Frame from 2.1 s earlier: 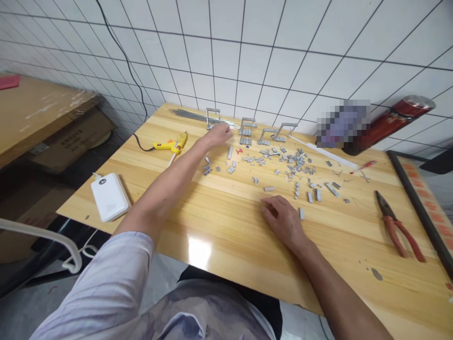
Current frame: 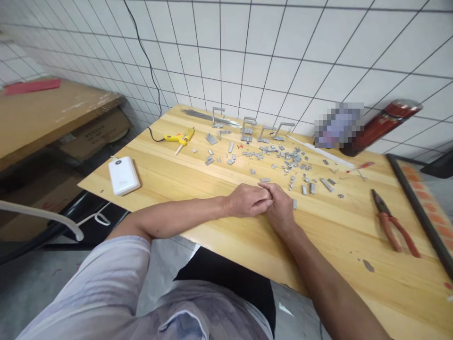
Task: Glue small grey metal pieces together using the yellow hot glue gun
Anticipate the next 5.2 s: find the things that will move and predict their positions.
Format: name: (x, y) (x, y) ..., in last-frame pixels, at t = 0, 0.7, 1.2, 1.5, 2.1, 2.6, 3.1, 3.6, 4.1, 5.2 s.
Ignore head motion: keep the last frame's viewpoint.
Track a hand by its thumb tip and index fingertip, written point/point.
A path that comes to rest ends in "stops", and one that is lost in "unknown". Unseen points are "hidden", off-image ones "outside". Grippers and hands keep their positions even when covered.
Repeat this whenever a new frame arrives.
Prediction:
long grey metal strip: (231, 147) (240, 152) (248, 155) (254, 158) (261, 185) (253, 186) (254, 187) (256, 185) (310, 192) hidden
short grey metal strip: (295, 203) (295, 203) (295, 203) (295, 203) (295, 203) (295, 203) (295, 203) (295, 203) (295, 203) (282, 192)
left hand: (270, 202)/(261, 206) (231, 145)/(226, 140) (236, 148)/(231, 142) (249, 162)/(247, 162) (258, 188)/(257, 187) (234, 167)/(237, 170) (229, 167)/(232, 170) (245, 173)/(247, 175) (250, 186)/(252, 187) (248, 181)/(250, 186)
right hand: (265, 191)/(256, 186) (258, 191)/(252, 189) (263, 188)/(257, 186) (266, 186)/(265, 179) (262, 188)/(257, 187) (263, 188)/(259, 186) (263, 190)/(259, 184) (263, 186)/(260, 185) (311, 194)/(311, 193) (286, 194)/(280, 188)

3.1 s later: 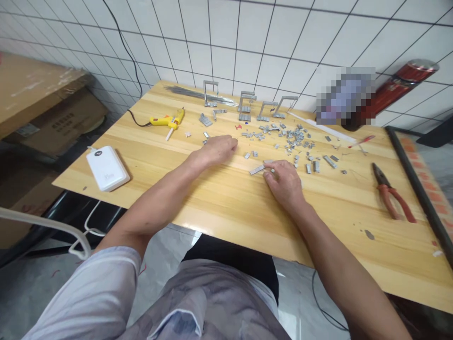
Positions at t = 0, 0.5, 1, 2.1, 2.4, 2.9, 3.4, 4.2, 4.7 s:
long grey metal strip: (257, 170) (258, 167) (314, 170) hidden hidden hidden (317, 179) stops
short grey metal strip: (300, 183) (300, 183) (300, 183) (286, 173) (287, 166) (286, 173) (278, 184) (272, 177) (274, 178)
left hand: (228, 150)/(231, 154) (247, 155)/(249, 158) (253, 169)/(254, 171) (250, 164)/(253, 170) (253, 165)/(255, 168) (257, 170)/(250, 175) (263, 176)/(260, 178) (271, 180)/(262, 184) (268, 175)/(261, 184)
right hand: (267, 172)/(261, 167) (267, 168)/(263, 167) (316, 173)/(316, 172) (291, 175)/(283, 169) (287, 168)/(284, 163) (288, 177)/(282, 169) (281, 179)/(281, 182) (277, 181)/(272, 179) (276, 180)/(272, 178)

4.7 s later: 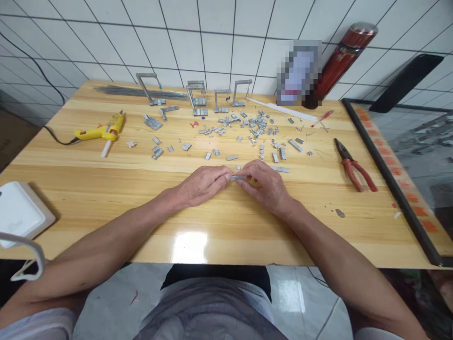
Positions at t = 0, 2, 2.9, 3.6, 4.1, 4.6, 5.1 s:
yellow hot glue gun: (107, 131) hidden (196, 175) (196, 178) (195, 177) (193, 179) (191, 180)
short grey metal strip: (236, 178) (245, 167) (237, 174) (235, 168) (239, 163) (237, 167) (237, 167)
right hand: (239, 179)/(235, 178) (246, 168)/(244, 167) (242, 175)/(237, 172) (238, 170)/(236, 169) (241, 165)/(239, 165) stops

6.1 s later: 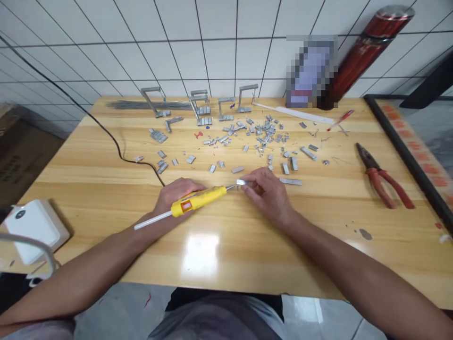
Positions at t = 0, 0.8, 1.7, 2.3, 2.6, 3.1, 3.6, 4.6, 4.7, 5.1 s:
yellow hot glue gun: (199, 200) (209, 199) (209, 198) (212, 200) (215, 200) (211, 197) (213, 199) stops
left hand: (206, 195)/(207, 192) (210, 196)/(212, 192) (209, 197)/(212, 191) (211, 200)/(215, 189) (215, 203)/(218, 190) (209, 197)/(215, 190) stops

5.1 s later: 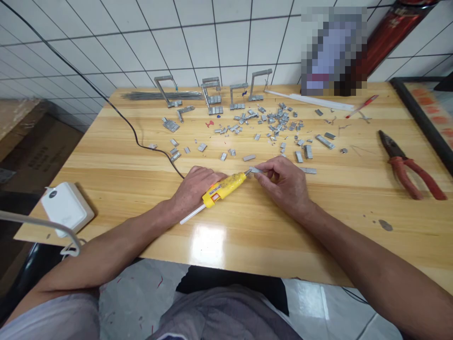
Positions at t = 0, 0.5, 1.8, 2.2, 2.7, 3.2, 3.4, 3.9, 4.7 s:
yellow hot glue gun: (224, 189) (225, 188) (224, 187) (225, 187) (220, 179) (226, 184) stops

